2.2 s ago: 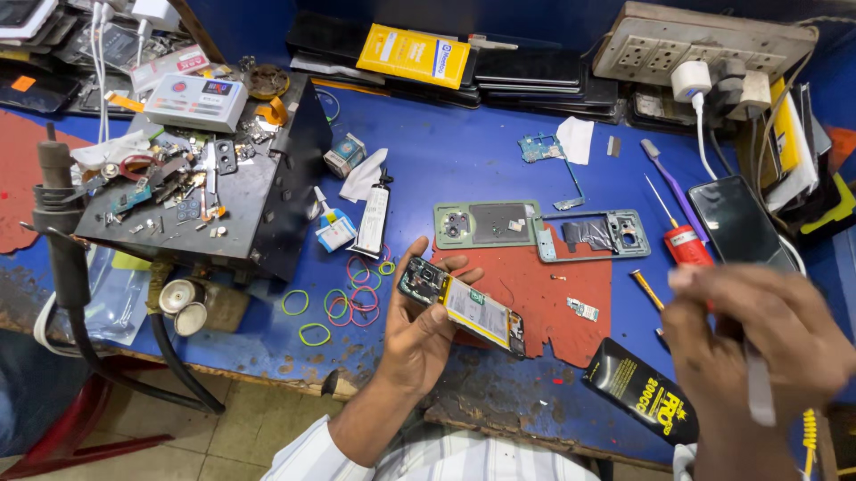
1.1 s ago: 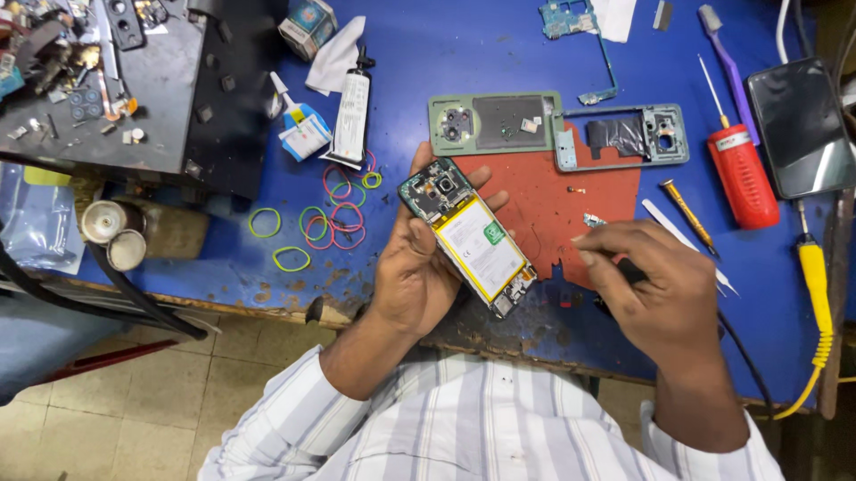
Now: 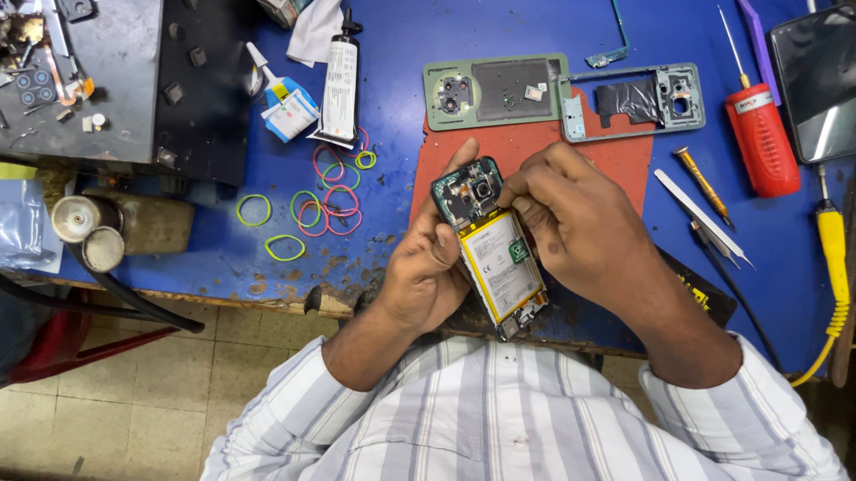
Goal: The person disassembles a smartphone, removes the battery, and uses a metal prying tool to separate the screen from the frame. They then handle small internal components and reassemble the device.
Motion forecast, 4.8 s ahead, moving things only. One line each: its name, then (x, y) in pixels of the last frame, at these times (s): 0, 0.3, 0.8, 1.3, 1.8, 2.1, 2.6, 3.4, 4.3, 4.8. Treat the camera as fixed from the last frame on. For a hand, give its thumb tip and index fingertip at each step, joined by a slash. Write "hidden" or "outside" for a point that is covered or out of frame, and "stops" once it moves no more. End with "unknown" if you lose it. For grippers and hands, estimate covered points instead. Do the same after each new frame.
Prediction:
opened smartphone with exposed battery: (490, 249) (493, 261) (445, 218) (474, 226) (466, 227) (459, 227) (484, 231) (575, 174) (570, 141) (563, 140)
left hand: (443, 224)/(469, 153) (454, 237)/(480, 163) (374, 209)/(406, 116) (415, 237)/(423, 141) (420, 252)/(407, 146) (409, 245)/(403, 145) (429, 204)/(419, 155) (545, 97)/(641, 126) (527, 98)/(618, 105) (529, 107)/(609, 98)
right hand: (514, 199)/(509, 196) (534, 215)/(517, 204) (579, 243)/(579, 240) (558, 268)/(566, 260) (544, 259)/(568, 247) (549, 270)/(575, 241) (533, 286)/(558, 271) (664, 150)/(695, 149) (631, 164)/(606, 131) (593, 164)/(570, 127)

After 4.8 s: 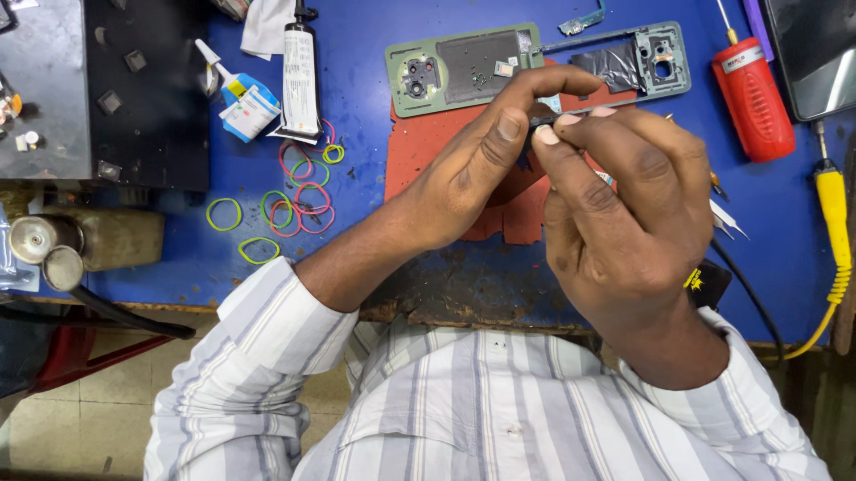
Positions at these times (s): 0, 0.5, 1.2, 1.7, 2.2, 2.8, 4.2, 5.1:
opened smartphone with exposed battery: (538, 140) (532, 147) (546, 140) (631, 164) (626, 178) (548, 202) (518, 177) (516, 175)
left hand: (506, 116)/(578, 98) (506, 125)/(577, 102) (509, 139)/(580, 98) (621, 163)/(645, 104) (601, 244)/(628, 137) (499, 222)/(511, 191) (504, 203)/(496, 161) (504, 197)/(497, 154)
right hand: (565, 158)/(541, 132) (572, 159)/(546, 138) (569, 163)/(552, 146) (643, 182)/(627, 174) (703, 187)/(692, 182) (594, 215)/(587, 206) (566, 194)/(560, 181) (575, 193)/(571, 169)

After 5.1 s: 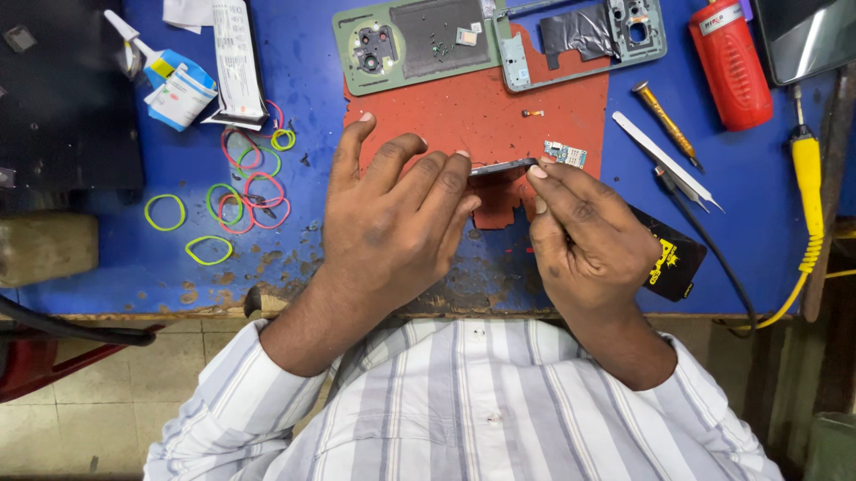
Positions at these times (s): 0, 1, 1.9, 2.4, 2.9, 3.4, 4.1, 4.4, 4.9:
opened smartphone with exposed battery: (481, 174) (478, 174) (501, 183) (498, 198) (486, 185) (439, 142) (469, 142) (504, 157) (451, 91)
left hand: (470, 199)/(460, 154) (467, 201)/(459, 166) (480, 189)/(461, 170) (468, 201)/(460, 186) (456, 185)/(443, 180) (411, 158)/(399, 140) (415, 166)/(390, 116) (392, 124)/(435, 56) outside/(514, 42)
right hand: (544, 190)/(539, 167) (546, 192)/(536, 169) (538, 175)/(569, 115) (544, 165)/(570, 110) (562, 156)/(572, 102) (580, 161)/(513, 149) (531, 186)/(541, 124) (540, 174)/(522, 116) (548, 70)/(560, 33)

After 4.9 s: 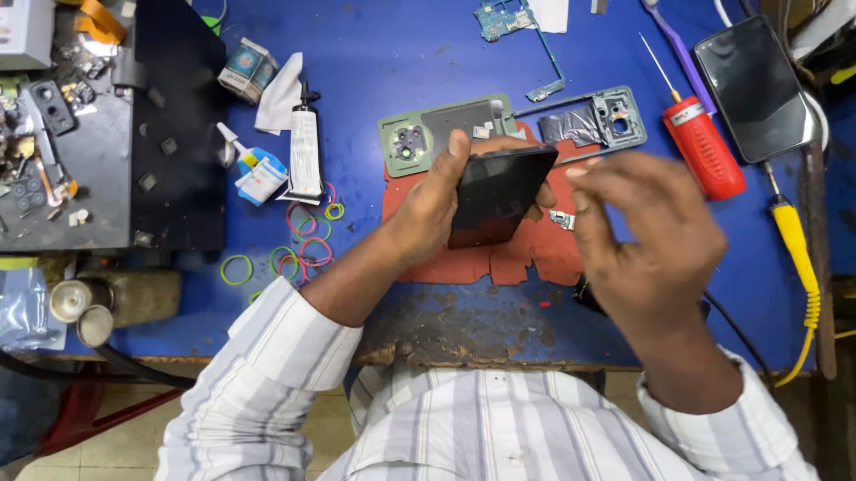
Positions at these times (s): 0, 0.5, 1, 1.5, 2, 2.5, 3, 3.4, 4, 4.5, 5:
opened smartphone with exposed battery: (498, 195) (486, 191) (485, 200) (486, 210) (484, 208) (486, 209) (487, 218) (470, 233) (458, 245) (459, 242) (501, 232)
left hand: (451, 135)/(543, 159) (437, 136)/(532, 176) (437, 159)/(529, 191) (444, 167)/(526, 196) (446, 169)/(526, 192) (447, 170)/(526, 194) (441, 175)/(526, 203) (421, 195)/(510, 215) (418, 206)/(506, 222) (409, 207)/(501, 221) (492, 265)/(492, 242)
right hand: (571, 183)/(578, 164) (552, 188)/(537, 160) (542, 195)/(525, 167) (535, 215)/(522, 187) (532, 206)/(525, 177) (543, 203)/(537, 182) (552, 217)/(549, 196) (542, 225)/(539, 208) (511, 241)/(500, 223) (532, 234)/(524, 217) (546, 238)/(533, 224)

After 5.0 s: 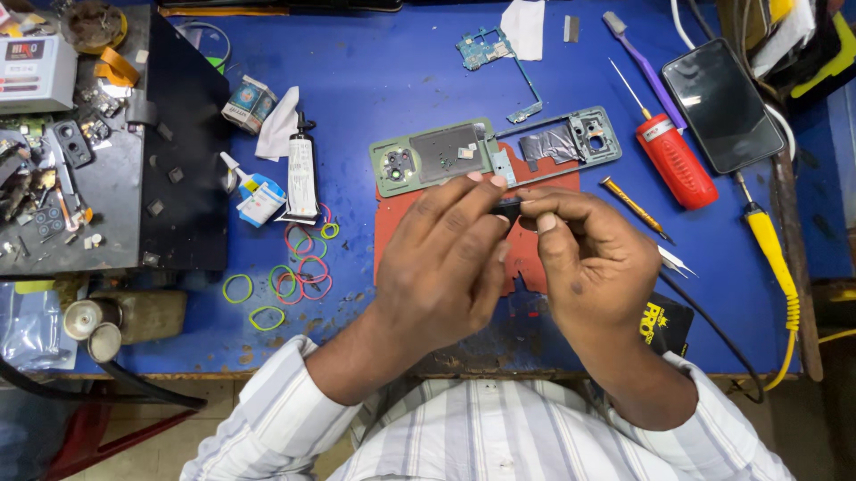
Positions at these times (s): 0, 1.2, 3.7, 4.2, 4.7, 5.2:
opened smartphone with exposed battery: (506, 211) (522, 247) (464, 143) (460, 141) (437, 186) (413, 233)
left hand: (499, 240)/(498, 215) (515, 269)/(522, 242) (474, 138)/(454, 154) (470, 139)/(449, 152) (432, 181)/(427, 160) (404, 219)/(407, 196)
right hand: (547, 217)/(535, 205) (553, 259)/(542, 248) unknown

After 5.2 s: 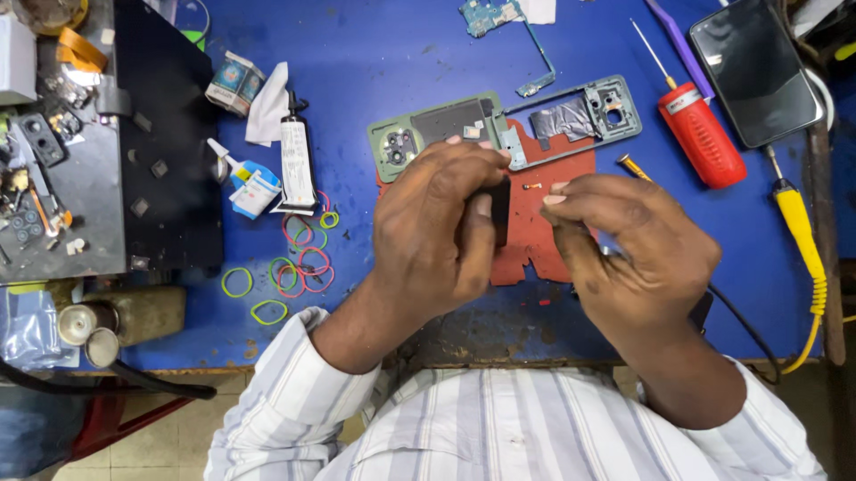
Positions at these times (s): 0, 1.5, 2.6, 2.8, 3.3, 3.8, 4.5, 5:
opened smartphone with exposed battery: (496, 211) hidden (468, 194) (464, 193) (470, 189) (467, 207) (459, 212) (452, 215)
thin clear plastic sheet: hidden (583, 181) (578, 193) (583, 177) (596, 128) (589, 154) (560, 166) (574, 171)
left hand: (480, 194)/(493, 165) (507, 184)/(501, 163) (417, 145)/(496, 149) (411, 152)/(489, 153) (426, 169)/(494, 162) (432, 188)/(500, 176) (413, 212)/(495, 186) (428, 200)/(487, 178)
right hand: (557, 203)/(575, 199) (521, 196)/(520, 186) (524, 162)/(534, 155) (521, 165)/(529, 159) (509, 184)/(513, 175) (491, 208)/(486, 197) (449, 225)/(452, 218) (467, 221)/(461, 212)

